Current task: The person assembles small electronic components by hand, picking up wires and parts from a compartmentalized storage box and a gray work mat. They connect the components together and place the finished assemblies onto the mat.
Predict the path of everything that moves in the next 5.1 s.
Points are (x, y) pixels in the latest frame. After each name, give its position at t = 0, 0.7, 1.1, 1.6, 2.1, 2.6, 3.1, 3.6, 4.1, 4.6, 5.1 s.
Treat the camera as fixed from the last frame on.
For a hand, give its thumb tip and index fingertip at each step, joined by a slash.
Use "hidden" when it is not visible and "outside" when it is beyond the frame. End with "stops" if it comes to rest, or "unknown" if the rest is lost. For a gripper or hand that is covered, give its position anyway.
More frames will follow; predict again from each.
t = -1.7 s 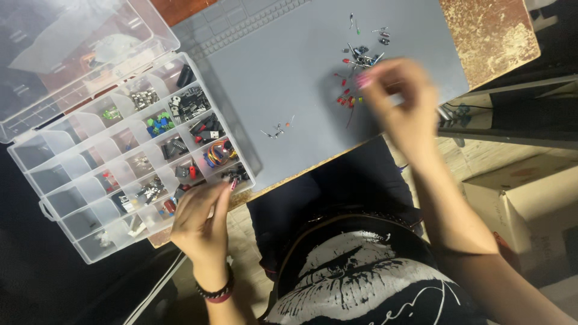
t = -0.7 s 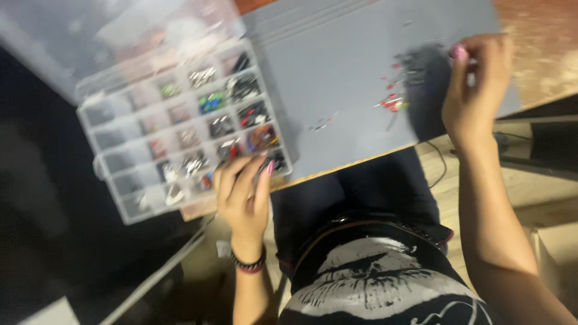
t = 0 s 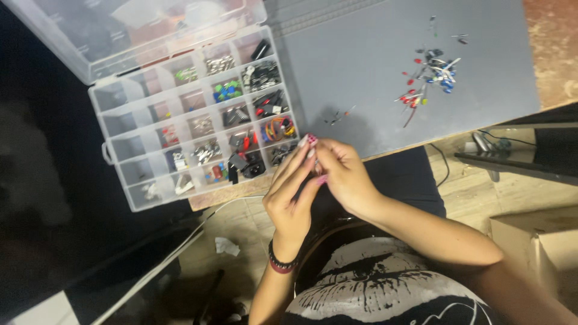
red LED: hidden hidden hidden hidden (438, 79) (328, 160) (296, 168) (144, 144) hidden hidden hidden
left hand: (326, 172)/(316, 155) (294, 156)/(291, 153) (298, 164)/(291, 153) (291, 162)/(290, 153) (291, 162)/(289, 148) (313, 168)/(307, 155) (291, 175)/(286, 175) (153, 154)/(140, 146) (172, 137)/(168, 132) (172, 142)/(167, 136) (304, 170)/(305, 162)
right hand: (313, 146)/(304, 157) (328, 136)/(326, 144) (418, 102)/(425, 89) (417, 100)/(422, 96) (443, 79)/(445, 80) (336, 150)/(331, 156) (308, 158)/(303, 165) (314, 155)/(311, 151) (390, 127)/(392, 124) (451, 113)/(457, 104) (410, 115)/(414, 101)

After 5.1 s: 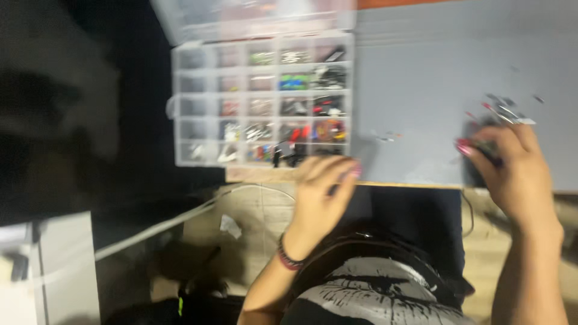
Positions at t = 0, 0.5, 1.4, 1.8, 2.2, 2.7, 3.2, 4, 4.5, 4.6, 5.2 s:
red LED: hidden hidden (455, 118) (437, 115) (384, 121) (306, 134) (231, 101) hidden hidden hidden hidden
red LED: hidden hidden hidden (432, 136) (419, 141) (401, 148) (409, 144) (419, 138) (405, 142) (395, 139) (366, 137)
left hand: (353, 171)/(355, 164) (366, 178)/(371, 170) (383, 158)/(390, 147) (400, 142)/(402, 130) (378, 129)/(388, 140) (302, 142)/(306, 143) (220, 101)/(219, 100) (300, 125)/(302, 125) (383, 146)/(385, 127) (388, 144)/(394, 131) (361, 136)/(364, 129)
right hand: (466, 151)/(475, 139) (474, 133)/(478, 127) (446, 131)/(455, 119) (436, 120)/(443, 114) (386, 124)/(378, 120) (306, 131)/(310, 124) (391, 116)/(393, 118) (419, 143)/(428, 144) (405, 143)/(403, 146) (394, 147)/(392, 148) (376, 149)/(364, 149)

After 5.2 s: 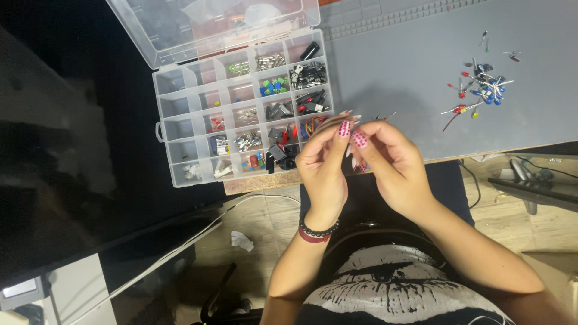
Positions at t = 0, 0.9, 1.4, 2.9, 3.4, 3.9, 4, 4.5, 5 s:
red LED: (350, 129) (319, 148) (266, 139) hidden hidden hidden hidden hidden hidden
red LED: hidden hidden hidden (459, 113) (450, 111) (386, 136) (362, 133) (339, 144) (324, 146)
yellow LED: hidden hidden hidden hidden hidden (406, 131) (406, 125) (409, 94) (409, 94)
left hand: (347, 129)/(348, 122) (322, 148)/(317, 138) (272, 136)/(267, 135) (396, 156)/(404, 148) (399, 148)/(404, 138) (375, 140)/(381, 139) (353, 138)/(361, 141) (332, 150)/(338, 148) (315, 156)/(324, 155)
right hand: (364, 139)/(352, 142) (333, 148)/(325, 158) (342, 148)/(335, 142) (467, 120)/(475, 110) (457, 113)/(463, 109) (405, 134)/(410, 129) (406, 120)/(412, 115) (346, 144)/(344, 159) (333, 145)/(330, 160)

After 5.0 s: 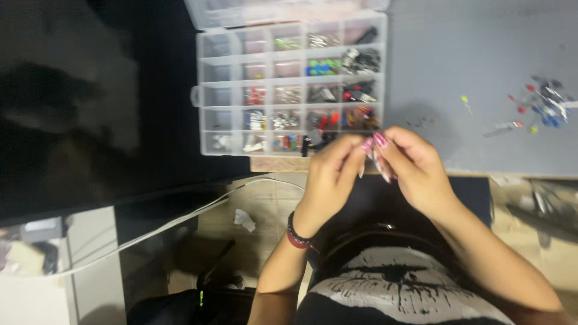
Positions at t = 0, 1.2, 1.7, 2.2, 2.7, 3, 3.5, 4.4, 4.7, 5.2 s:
red LED: (373, 139) (261, 91) hidden hidden hidden hidden hidden hidden hidden hidden
yellow LED: (465, 100) (465, 100) (463, 109) (461, 118) (459, 127) (460, 137) (443, 147) (404, 157) (365, 153) (358, 170)
left hand: (363, 147)/(372, 148) (257, 95)/(255, 86) (465, 154)/(469, 147) (448, 137)/(454, 131) (450, 131)/(453, 122) (455, 139)/(460, 144) (437, 143)/(438, 168) (392, 153)/(401, 171) (359, 156)/(366, 174) (345, 174)/(351, 169)
right hand: (380, 140)/(374, 156) (474, 140)/(476, 151) (467, 107)/(488, 98) (466, 112)/(475, 110) (467, 126)/(469, 128) (460, 141)/(467, 138) (445, 146)/(463, 139) (407, 150)/(410, 186) (375, 145)/(381, 179) (370, 157)/(380, 187)

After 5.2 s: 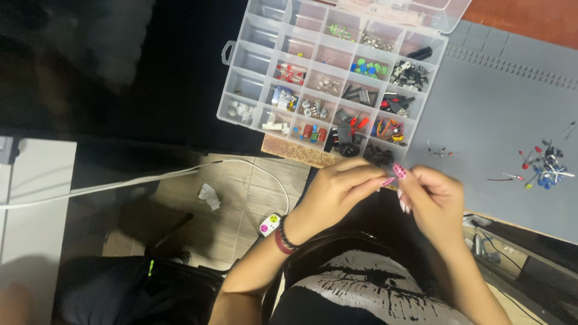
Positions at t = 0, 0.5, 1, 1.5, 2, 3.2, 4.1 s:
yellow LED: (394, 177) (300, 59) (301, 41) hidden hidden hidden hidden
blue LED: hidden hidden hidden hidden hidden (570, 169) (531, 153)
left hand: (383, 178)/(391, 175) (296, 68)/(300, 61) (290, 47)/(296, 34) (341, 48)/(338, 35) (515, 176)/(516, 175) (504, 172)/(505, 172) (516, 161)/(520, 141)
right hand: (402, 167)/(403, 199) (437, 171)/(436, 200) (450, 161)/(448, 188) (546, 164)/(512, 181) outside (563, 176)/(570, 181) (546, 153)/(555, 148)

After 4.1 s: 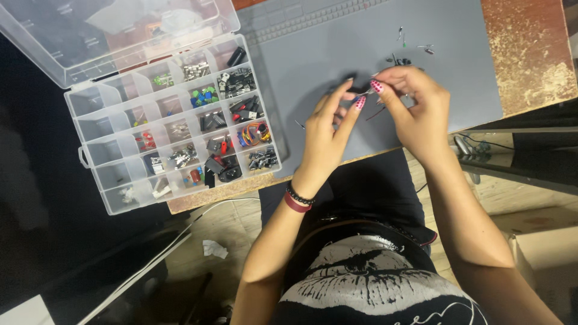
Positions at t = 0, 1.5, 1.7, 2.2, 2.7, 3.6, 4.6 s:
blue LED: (365, 91) (212, 134) (145, 112) (160, 104) hidden hidden hidden
blue LED: hidden (322, 84) (322, 84) (331, 81) (339, 79) (312, 97) (272, 128)
left hand: (358, 106)/(353, 85) (209, 138)/(207, 130) (140, 116)/(118, 101) (152, 106)/(156, 97) (288, 158)/(289, 146) (288, 143)/(292, 128) (261, 129)/(269, 130)
right hand: (375, 84)/(376, 77) (295, 123)/(291, 139) (311, 105)/(314, 114) (328, 86)/(332, 82) (334, 87)/(342, 77) (320, 96)/(317, 82) (301, 124)/(302, 121)

